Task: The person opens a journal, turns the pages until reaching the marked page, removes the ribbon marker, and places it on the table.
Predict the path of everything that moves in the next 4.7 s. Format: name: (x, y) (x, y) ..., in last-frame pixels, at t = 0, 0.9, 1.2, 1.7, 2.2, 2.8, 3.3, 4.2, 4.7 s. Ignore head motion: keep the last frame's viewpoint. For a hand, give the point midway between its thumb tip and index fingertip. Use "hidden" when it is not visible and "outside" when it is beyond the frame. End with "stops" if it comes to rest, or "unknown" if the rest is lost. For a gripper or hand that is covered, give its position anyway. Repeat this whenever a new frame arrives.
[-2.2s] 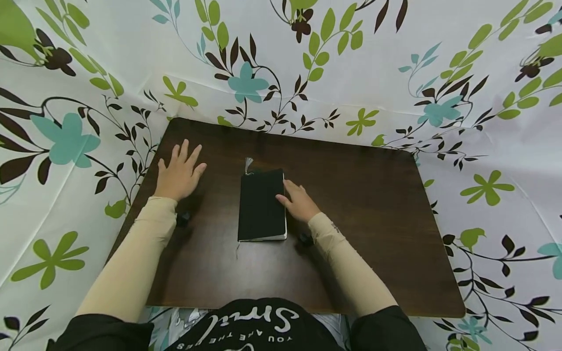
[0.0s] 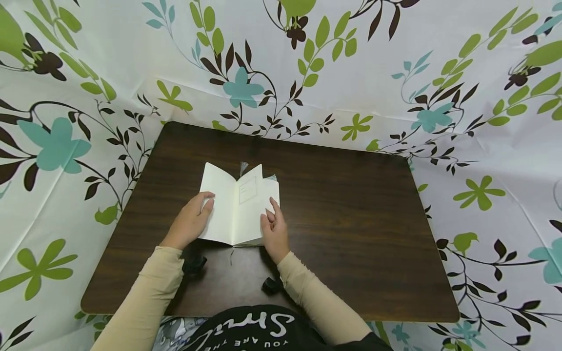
left hand: (207, 198) (209, 208) (207, 209) (202, 212) (202, 207) (201, 203) (197, 197) (198, 201) (197, 202)
right hand: (262, 208) (221, 235) (223, 235) (245, 234) (263, 233) (262, 230) (260, 219) (237, 240) (262, 231)

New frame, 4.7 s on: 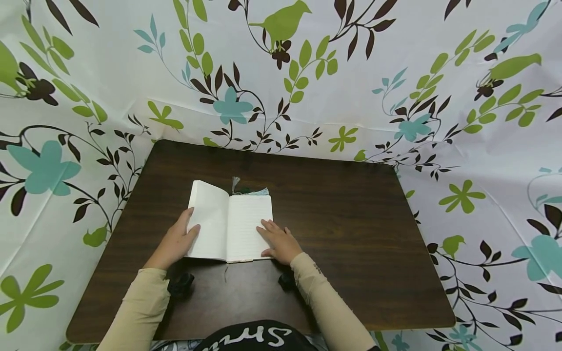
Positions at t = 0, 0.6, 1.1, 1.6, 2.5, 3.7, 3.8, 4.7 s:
right hand: (255, 244) (256, 245) (256, 245) (257, 245) (261, 233) (244, 238) (247, 237) (251, 235)

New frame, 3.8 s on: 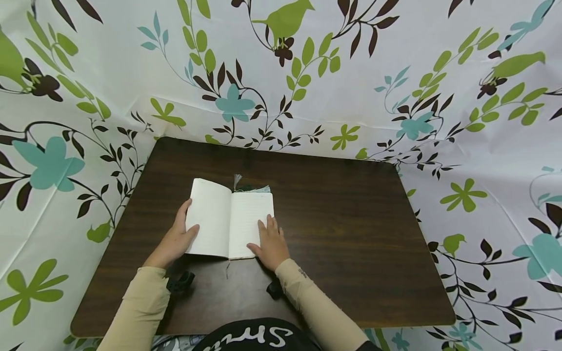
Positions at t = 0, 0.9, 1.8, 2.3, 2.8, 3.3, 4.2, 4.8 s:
right hand: (249, 234) (253, 232) (250, 233) (248, 235) (255, 229) (262, 222) (260, 220) (250, 220)

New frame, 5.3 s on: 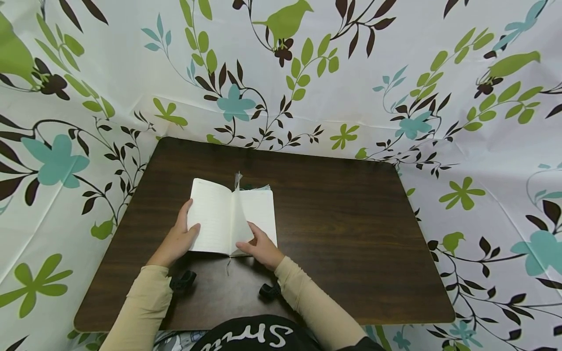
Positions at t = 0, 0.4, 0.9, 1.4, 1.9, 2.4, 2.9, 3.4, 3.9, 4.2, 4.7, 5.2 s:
right hand: (232, 233) (217, 257) (224, 250) (246, 237) (249, 235) (247, 234) (246, 233) (249, 230) (246, 228) (246, 224) (253, 220) (259, 216)

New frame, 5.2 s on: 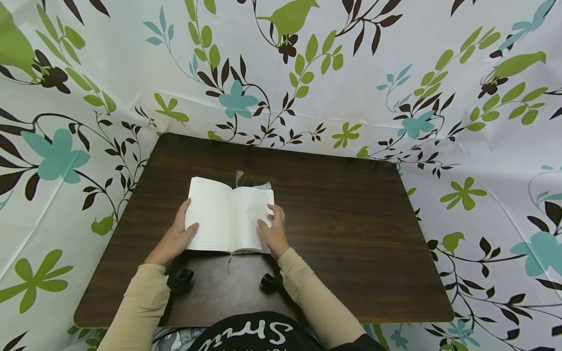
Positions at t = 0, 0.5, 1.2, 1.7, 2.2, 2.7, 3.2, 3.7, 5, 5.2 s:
right hand: (260, 214) (259, 215) (257, 214) (226, 229) (222, 244) (241, 235) (250, 233) (246, 230) (258, 222) (258, 222)

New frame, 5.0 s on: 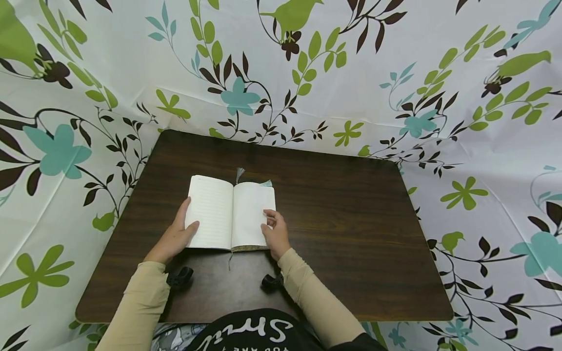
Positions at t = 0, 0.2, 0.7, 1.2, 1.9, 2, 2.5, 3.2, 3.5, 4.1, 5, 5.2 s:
right hand: (259, 220) (259, 220) (259, 218) (257, 215) (235, 224) (226, 232) (218, 247) (249, 228) (255, 225) (251, 226) (253, 221) (251, 226)

